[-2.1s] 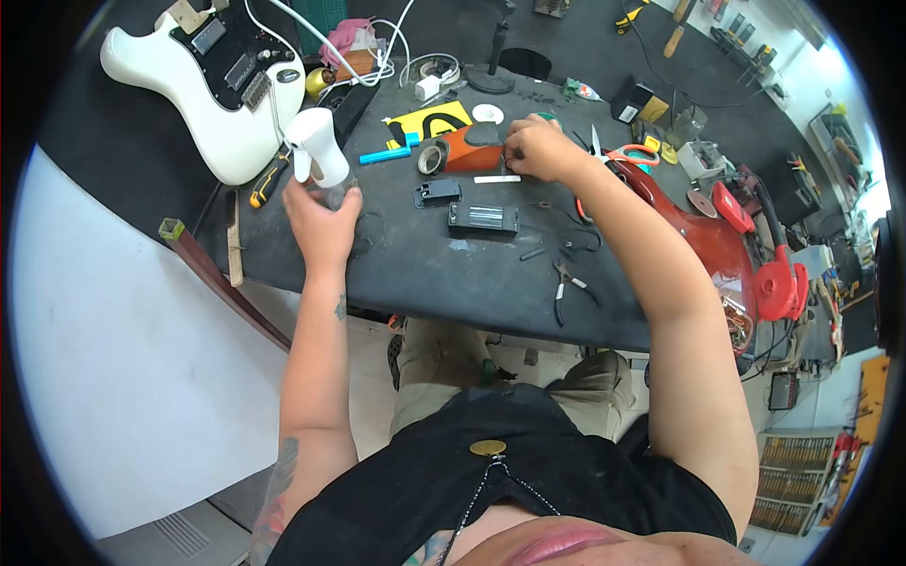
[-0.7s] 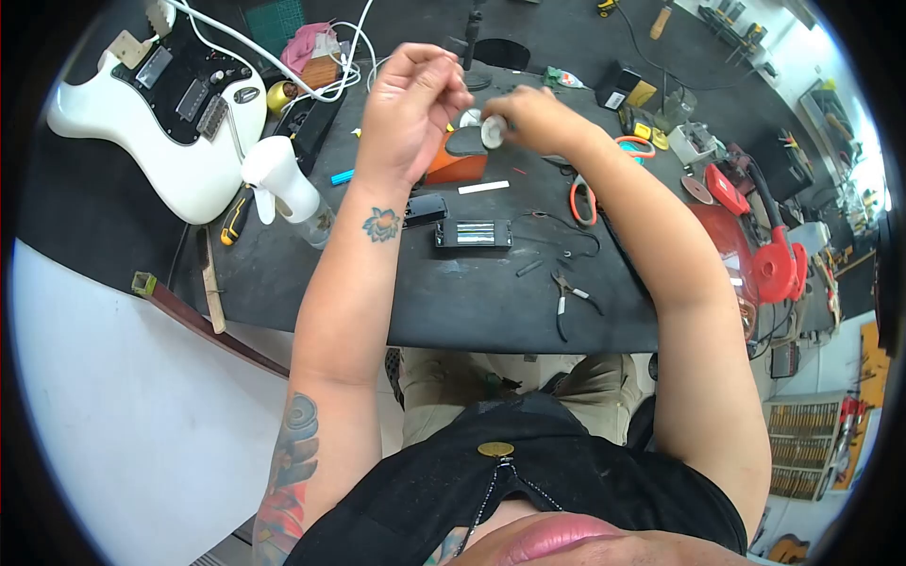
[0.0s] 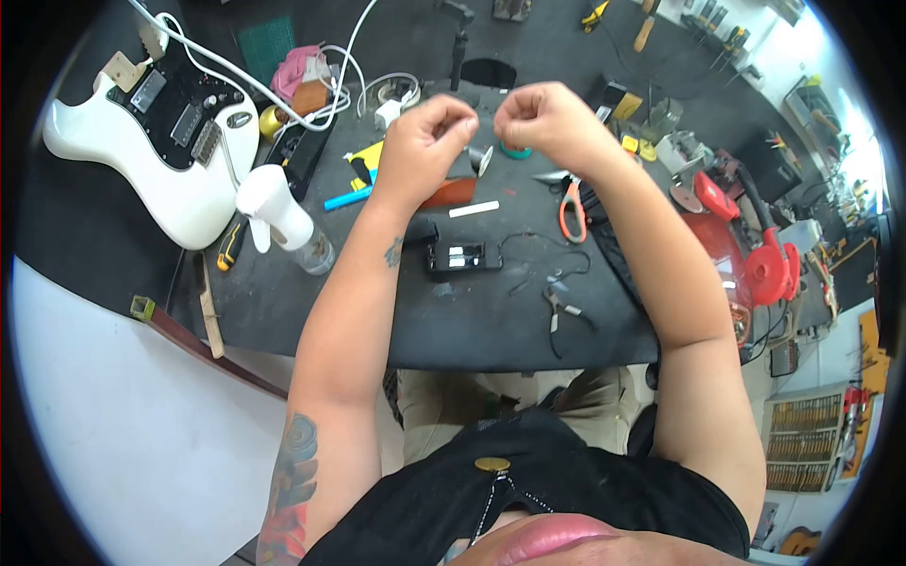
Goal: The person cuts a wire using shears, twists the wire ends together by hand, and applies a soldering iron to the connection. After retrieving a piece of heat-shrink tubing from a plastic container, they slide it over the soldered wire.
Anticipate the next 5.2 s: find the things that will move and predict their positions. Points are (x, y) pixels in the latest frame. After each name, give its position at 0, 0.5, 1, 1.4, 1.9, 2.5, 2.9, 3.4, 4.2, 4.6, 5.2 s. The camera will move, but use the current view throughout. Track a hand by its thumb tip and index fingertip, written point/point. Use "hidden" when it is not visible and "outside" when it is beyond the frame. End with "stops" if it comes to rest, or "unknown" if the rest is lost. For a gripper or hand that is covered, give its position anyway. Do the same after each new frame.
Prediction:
orange and black soldering iron: hidden outside (741, 53) (657, 174) (624, 187) (616, 189) (610, 191) (610, 190) (625, 180) (624, 182) (609, 191)
left hand: (472, 126)/(472, 126) (471, 134)/(471, 136) (475, 153)/(479, 154) (489, 190)/(488, 193) (496, 199)/(499, 200) (498, 198)/(503, 201) (497, 199)/(502, 202) (499, 202)/(502, 205) stops
right hand: (500, 132)/(501, 134) outside (766, 38)/(745, 36) (701, 157)/(680, 152) (665, 159)/(643, 154) (657, 162)/(638, 162) (651, 162)/(630, 165) (650, 163)/(631, 166) (665, 163)/(654, 164) (663, 165)/(652, 165) (651, 163)/(632, 165)

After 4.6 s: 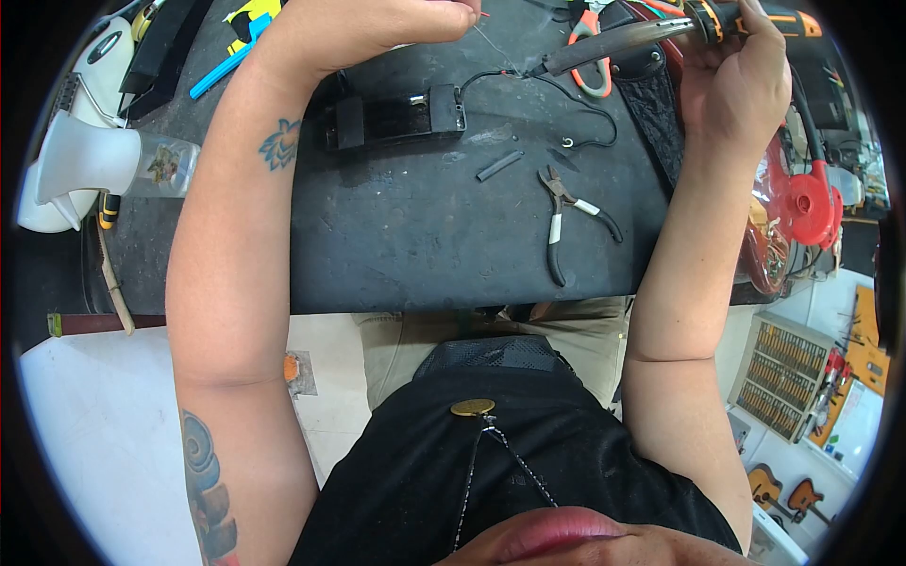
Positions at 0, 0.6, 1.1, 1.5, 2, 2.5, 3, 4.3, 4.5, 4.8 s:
orange and black soldering iron: (682, 25) (678, 25) (696, 34) (672, 27) (677, 28) (675, 28) (672, 27) (715, 40) (727, 36) (742, 9)
left hand: (455, 21)/(461, 25) (454, 23)/(460, 27) (450, 17)/(456, 22) (449, 24)/(453, 25) (453, 27)/(455, 30) (457, 28)/(460, 31) (454, 33)/(456, 34) outside outside outside
right hand: (749, 26)/(735, 18) (763, 11)/outside (771, 38)/(761, 31) (758, 8)/outside (767, 17)/outside (768, 15)/outside (759, 11)/outside (792, 48)/(761, 23) (797, 49)/(767, 22) (799, 52)/(770, 27)

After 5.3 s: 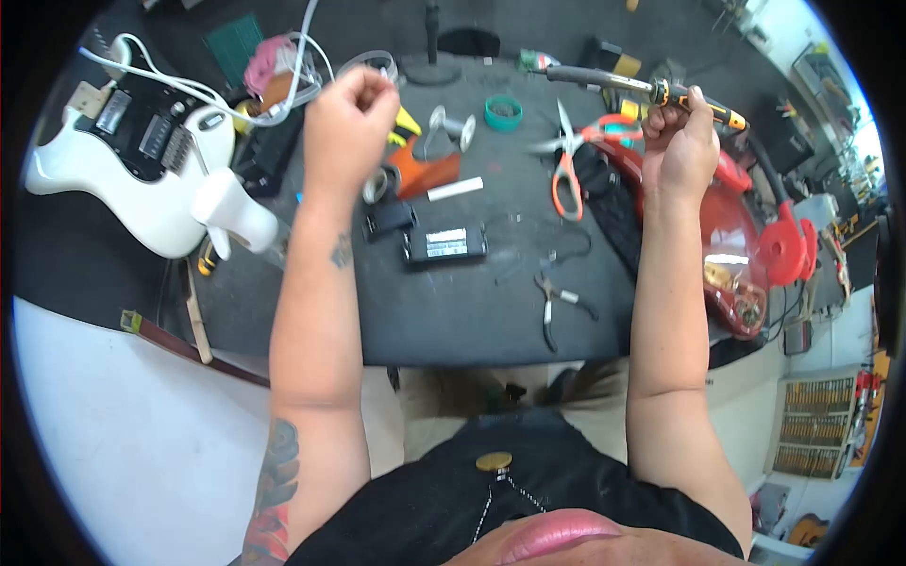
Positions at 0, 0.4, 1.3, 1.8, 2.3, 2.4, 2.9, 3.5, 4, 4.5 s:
thin black wire: (566, 231) (566, 231) (566, 231) (529, 219) stops

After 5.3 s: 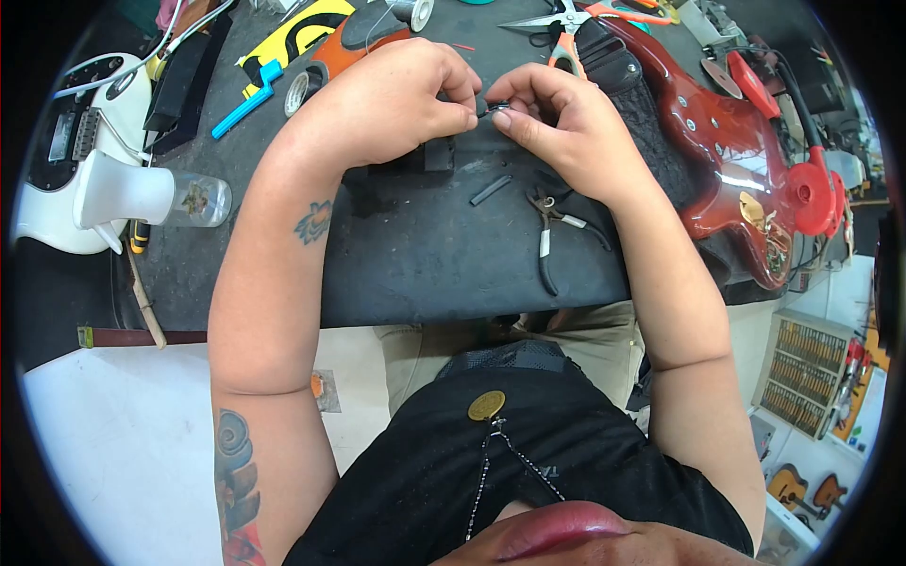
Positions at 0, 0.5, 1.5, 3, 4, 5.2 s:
thin black wire: (500, 108) (517, 106) (515, 124) (501, 123) (506, 114) (506, 114)
right hand: (498, 123)/(495, 99) (505, 121)/(504, 107) (520, 133)/(516, 122) (510, 132)/(511, 117) (517, 129)/(510, 110) (518, 125)/(513, 110)

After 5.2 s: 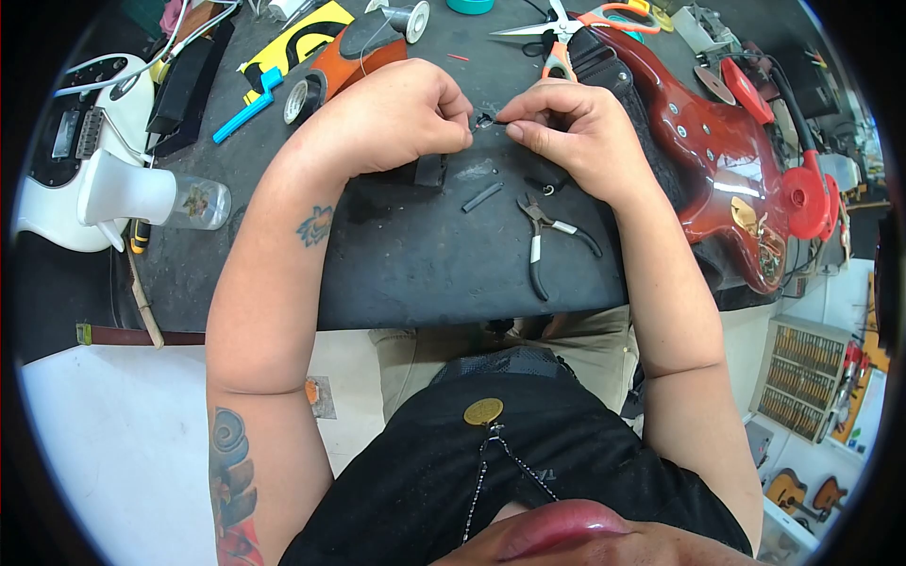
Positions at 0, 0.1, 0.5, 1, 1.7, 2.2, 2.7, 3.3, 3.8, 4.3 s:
orange and black soldering iron: hidden hidden hidden hidden hidden hidden hidden (390, 22) (425, 51) (426, 54)
thin black wire: (501, 123) (501, 125) (499, 124) (494, 123) (493, 124) hidden hidden (484, 121) stops

